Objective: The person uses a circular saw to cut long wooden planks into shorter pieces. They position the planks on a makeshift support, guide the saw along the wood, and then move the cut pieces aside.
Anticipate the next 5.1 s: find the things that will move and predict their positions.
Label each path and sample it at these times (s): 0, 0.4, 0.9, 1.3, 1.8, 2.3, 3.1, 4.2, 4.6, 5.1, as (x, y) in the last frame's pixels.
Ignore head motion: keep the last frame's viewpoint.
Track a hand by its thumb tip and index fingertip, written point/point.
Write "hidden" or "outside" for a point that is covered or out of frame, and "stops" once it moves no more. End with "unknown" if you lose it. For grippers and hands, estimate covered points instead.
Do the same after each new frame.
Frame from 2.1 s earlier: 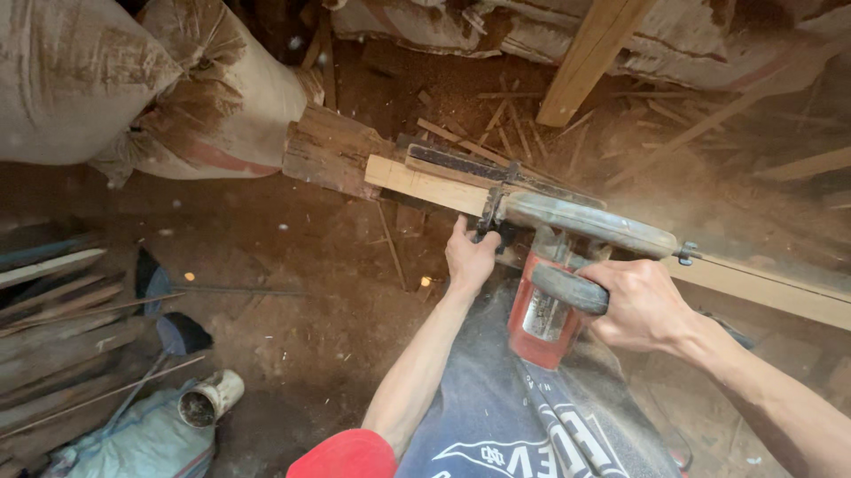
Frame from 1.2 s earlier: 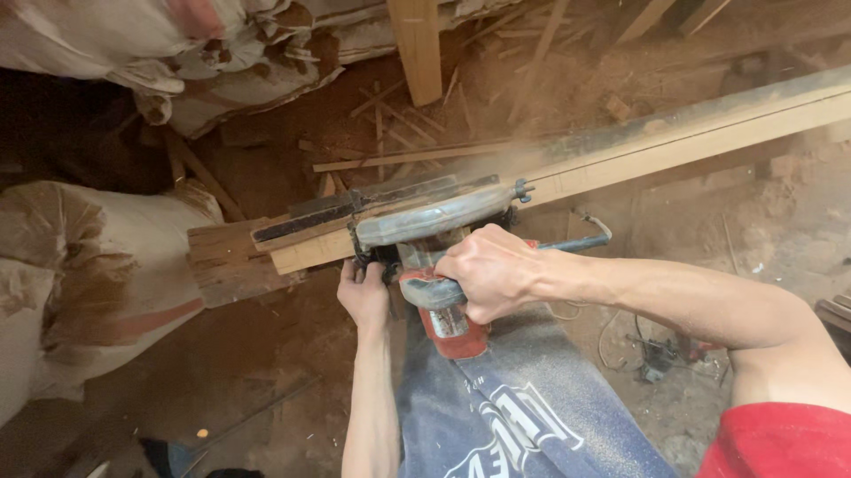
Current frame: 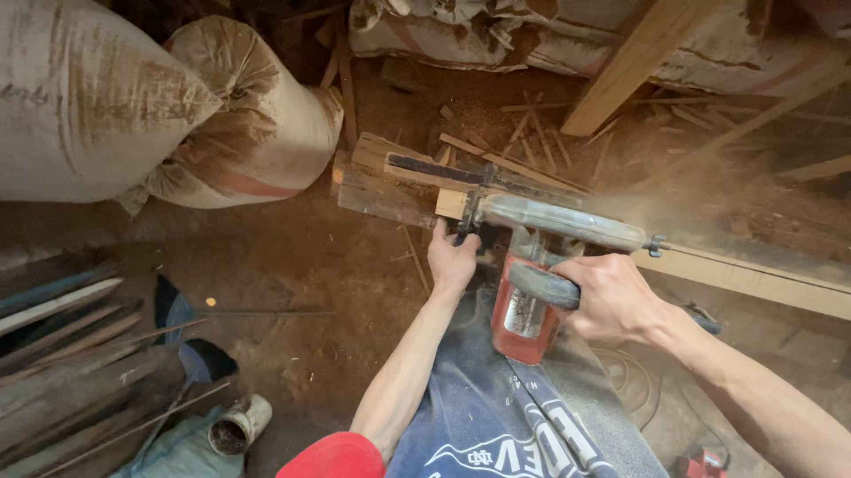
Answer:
red and grey circular saw: (539, 259) (535, 249) (532, 244) (528, 245) (499, 243) (485, 242) (641, 276) (590, 264) (552, 296) (343, 408)
pale yellow wooden plank: (691, 266) (691, 266) (691, 266) (691, 266) (691, 266) (691, 266) (691, 266) (443, 220) (432, 241) (344, 257)
thin wooden strip: hidden hidden hidden hidden (785, 225) (785, 225) (785, 225) (429, 183) (380, 175) hidden
left hand: (473, 239)/(448, 215) (456, 234)/(436, 216) (445, 233)/(411, 213) (443, 235)/(407, 214) (422, 236)/(390, 217) (402, 233)/(371, 210) (488, 165)/(480, 148) (431, 234)/(428, 183) (425, 243)/(421, 208) (403, 325)/(386, 322)
right hand: (560, 307)/(551, 279) (555, 302)/(539, 272) (558, 299)/(541, 270) (550, 299)/(537, 275) (522, 294)/(512, 277) (509, 301)/(489, 262) (593, 333)/(610, 300) (615, 318)/(635, 286) (608, 336)/(621, 290) (472, 398)/(454, 357)

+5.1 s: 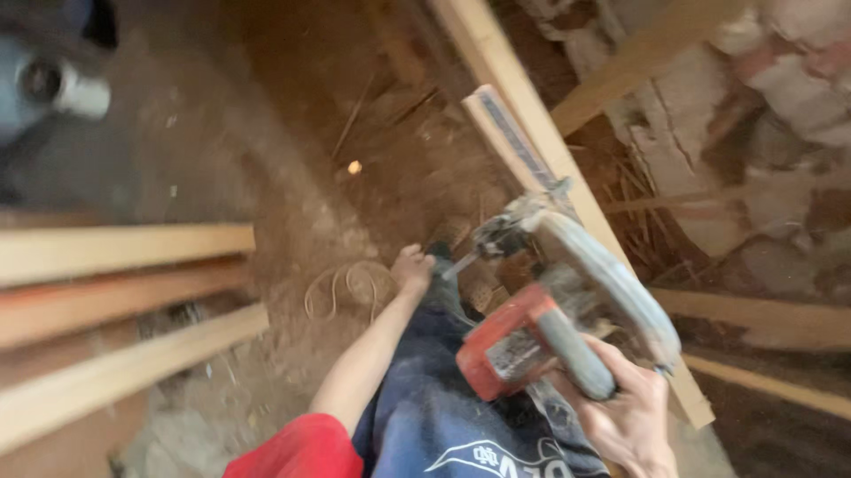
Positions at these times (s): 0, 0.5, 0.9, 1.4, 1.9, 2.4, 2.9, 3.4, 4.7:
red and grey circular saw: (558, 299) (411, 197) (381, 163) (344, 184) stops
pale yellow wooden plank: (565, 179) (565, 179) (565, 179) (565, 179) (565, 179) (424, 38) (360, 96) (149, 196) outside
left hand: (430, 256)/(417, 239) (370, 275)/(366, 276) (372, 226)/(368, 227) (367, 233)/(363, 233) (405, 137)/(402, 139) (449, 95)/(443, 95) (392, 129)/(396, 126) (275, 190)/(285, 183) (147, 354)/(160, 347)
right hand: (552, 373)/(567, 333) (419, 231)/(423, 214) (386, 190)/(384, 180) (385, 172)/(382, 168) (408, 177)/(417, 171) (547, 204)/(545, 205) (518, 201)/(525, 192) (351, 176)/(347, 167) (27, 309)/outside

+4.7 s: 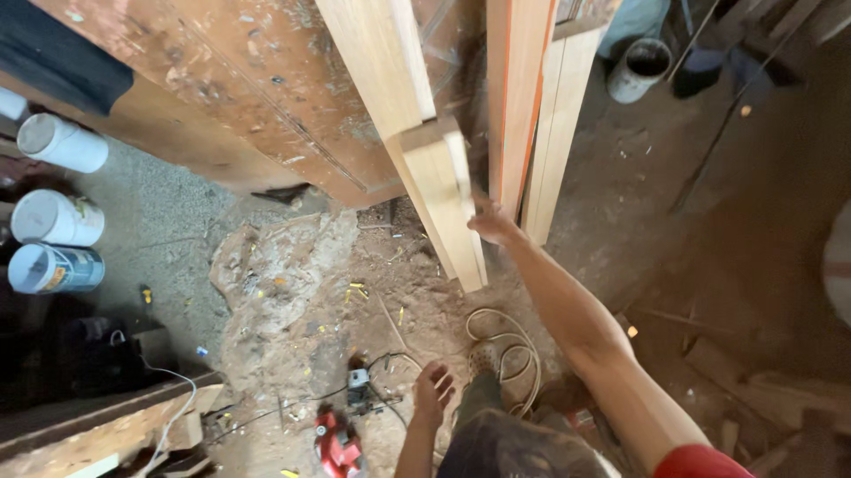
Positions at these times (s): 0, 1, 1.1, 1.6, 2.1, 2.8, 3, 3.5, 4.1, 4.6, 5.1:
pale yellow wooden plank: (445, 199) hidden hidden hidden hidden hidden hidden (508, 282) stops
right hand: (468, 233)/(466, 201) outside outside outside outside outside outside unknown

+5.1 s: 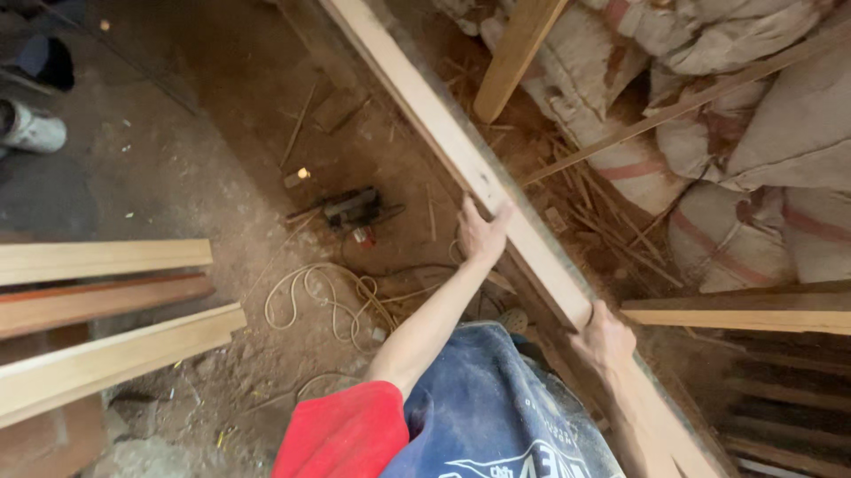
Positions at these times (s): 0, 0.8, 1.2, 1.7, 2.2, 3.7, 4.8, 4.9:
red and grey circular saw: (352, 212) (352, 212) (352, 212) (321, 221) (344, 250) (523, 355) (511, 388) (514, 391)
long pinkish wooden plank: (508, 223) (420, 196) stops
left hand: (512, 206)/(463, 191) (363, 380)/(347, 377) (344, 364)/(342, 365) (349, 322)/(360, 318) (345, 335)/(355, 335) (410, 335)/(408, 321) (449, 330)/(436, 320) (445, 331)/(433, 322)
right hand: (573, 335)/(599, 311) (418, 330)/(421, 323) (362, 292)/(370, 286) (328, 253)/(324, 234) (339, 265)/(344, 254) (501, 396)/(515, 362) (478, 446)/(482, 395) (476, 449)/(481, 399)

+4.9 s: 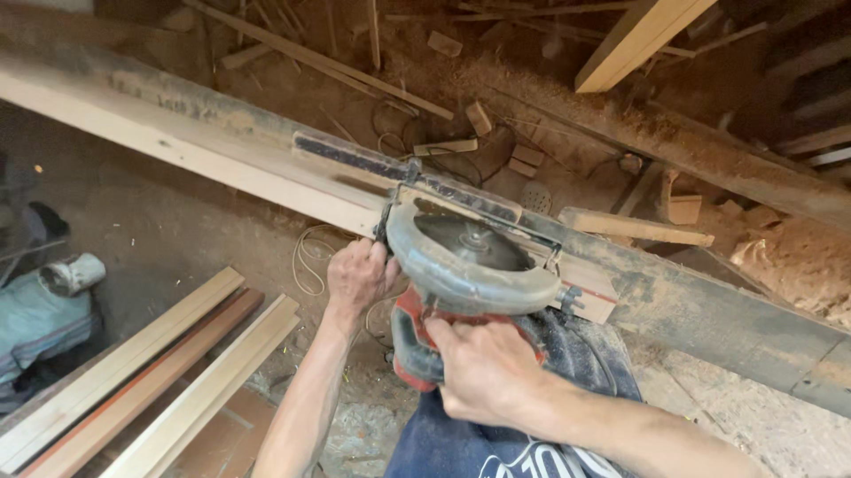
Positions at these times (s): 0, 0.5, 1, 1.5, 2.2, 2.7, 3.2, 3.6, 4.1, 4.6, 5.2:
red and grey circular saw: (463, 289) (464, 280) (450, 279) (446, 290) (446, 285) (434, 306) (430, 311) (425, 318) (433, 316) (451, 331) (484, 372)
left hand: (397, 256)/(378, 260) (394, 245)/(394, 262) (401, 259)/(417, 257) (402, 259)/(414, 264) (402, 256)/(415, 263) (405, 262)/(382, 251) (396, 257)/(386, 251) (391, 252)/(382, 262) (385, 240)/(408, 252) (401, 256)/(403, 266) (373, 282)/(382, 289)
right hand: (453, 373)/(435, 321) (465, 369)/(445, 314) (459, 353)/(456, 312) (459, 357)/(454, 318) (457, 355)/(453, 318) (462, 351)/(455, 313) (462, 358)/(454, 313) (456, 358)/(446, 316) (444, 377)/(439, 331) (459, 392)/(450, 343) (506, 389)/(507, 349)

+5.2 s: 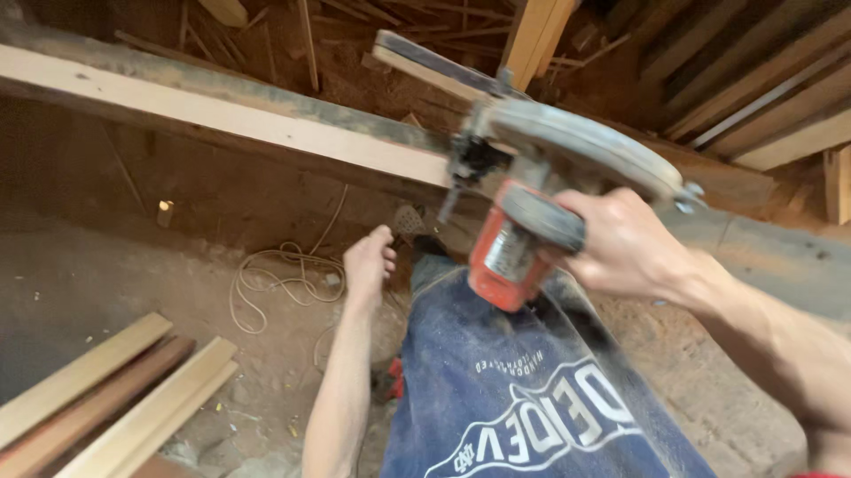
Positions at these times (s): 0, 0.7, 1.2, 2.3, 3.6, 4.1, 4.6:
red and grey circular saw: (548, 183) (512, 211) (512, 210) (512, 214) (501, 223) (503, 240) (506, 247)
left hand: (385, 231)/(392, 242) (461, 195)/(405, 181) (449, 201)/(412, 180) (445, 204)/(403, 183) (438, 213)/(401, 187) (426, 212)/(402, 193) (432, 214)/(390, 191)
right hand: (551, 257)/(544, 223) (523, 270)/(510, 230) (522, 269)/(512, 232) (524, 263)/(510, 235) (529, 272)/(508, 249) (511, 293)/(503, 264) (513, 297)/(507, 272)

